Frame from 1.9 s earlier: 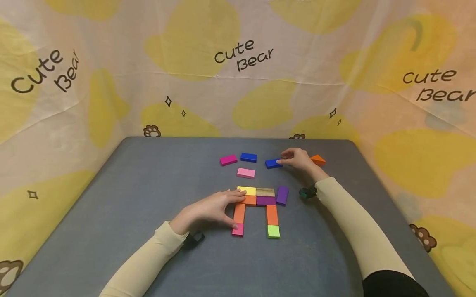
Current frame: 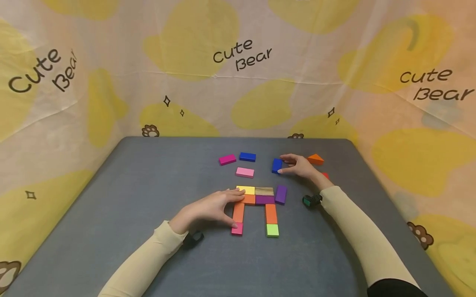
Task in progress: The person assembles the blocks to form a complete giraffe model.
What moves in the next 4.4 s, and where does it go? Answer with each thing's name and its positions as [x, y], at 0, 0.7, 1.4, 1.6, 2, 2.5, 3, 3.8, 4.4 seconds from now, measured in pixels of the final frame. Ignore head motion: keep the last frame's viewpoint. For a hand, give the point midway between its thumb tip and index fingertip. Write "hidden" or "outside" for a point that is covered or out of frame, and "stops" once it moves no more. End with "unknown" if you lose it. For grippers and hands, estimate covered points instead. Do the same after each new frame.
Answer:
blue rectangular block: [277, 166] [277, 166] [282, 167] [283, 170] [285, 176] stops
right hand: [277, 164] [276, 166] [281, 167] [282, 170] [284, 177] stops

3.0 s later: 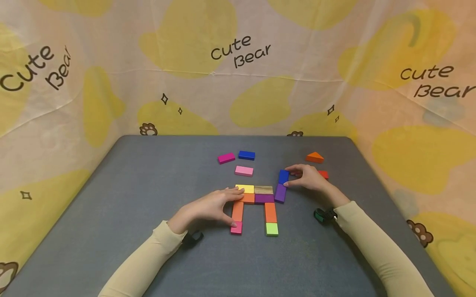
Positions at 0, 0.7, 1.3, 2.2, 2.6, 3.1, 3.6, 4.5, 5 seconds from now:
blue rectangular block: [247, 155] [247, 155] [247, 155] [247, 155] [247, 155] [246, 155] [253, 154] [259, 158] [259, 158]
right hand: [283, 177] [282, 177] [282, 177] [273, 156] [254, 150] [246, 154] [254, 154] [259, 156] [257, 158]

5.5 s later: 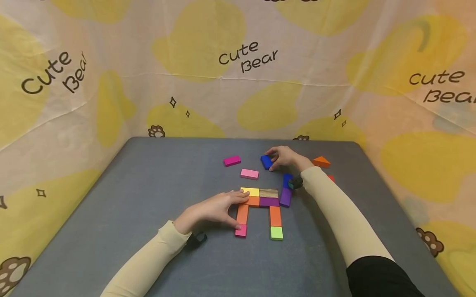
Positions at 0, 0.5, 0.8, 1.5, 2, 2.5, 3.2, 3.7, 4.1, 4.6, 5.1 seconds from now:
blue rectangular block: [267, 163] [273, 162] [281, 163] [291, 167] stops
right hand: [265, 162] [271, 162] [279, 163] [288, 166] [289, 167] [288, 167] [288, 165] [271, 157] [253, 166] [249, 174] [257, 172]

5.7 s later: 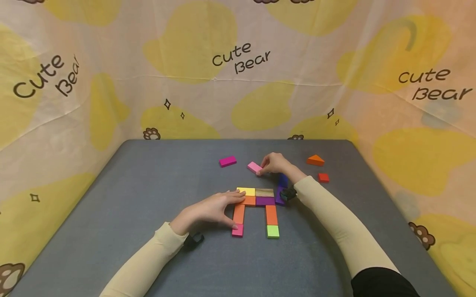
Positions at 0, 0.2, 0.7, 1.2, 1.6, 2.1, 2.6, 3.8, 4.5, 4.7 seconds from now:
light pink rectangular block: [255, 168] [255, 169] [253, 169] [252, 169] [253, 169] [255, 167] [274, 152] [284, 155] stops
right hand: [257, 171] [256, 173] [256, 165] [250, 168] [250, 169] [252, 166] [272, 151] [283, 154] stops

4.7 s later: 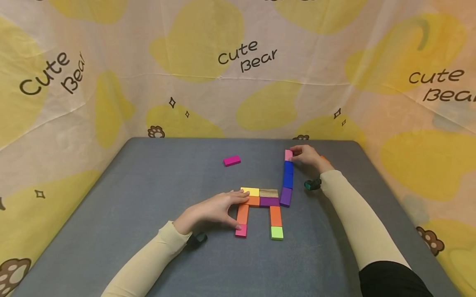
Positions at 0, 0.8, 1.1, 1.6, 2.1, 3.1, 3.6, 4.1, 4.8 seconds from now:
small red square block: [330, 179] [330, 179] [330, 179] [330, 179] [329, 178] [327, 173] [310, 152] [294, 142] [292, 144]
right hand: [288, 154] [306, 158] [320, 165] [328, 174] [327, 177] [324, 174] [307, 152] [292, 142] [291, 145]

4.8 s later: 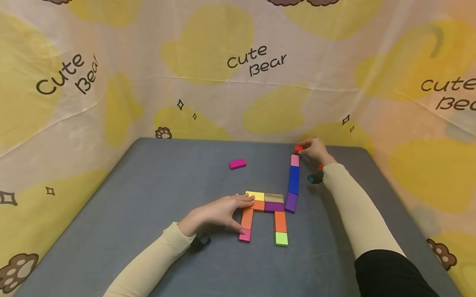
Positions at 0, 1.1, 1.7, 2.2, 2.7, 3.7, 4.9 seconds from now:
orange triangular block: [321, 167] [321, 167] [321, 167] [321, 167] [330, 166] [326, 160] [308, 153]
right hand: [297, 149] [299, 153] [312, 149] [328, 163] [325, 167] [321, 160] [307, 154]

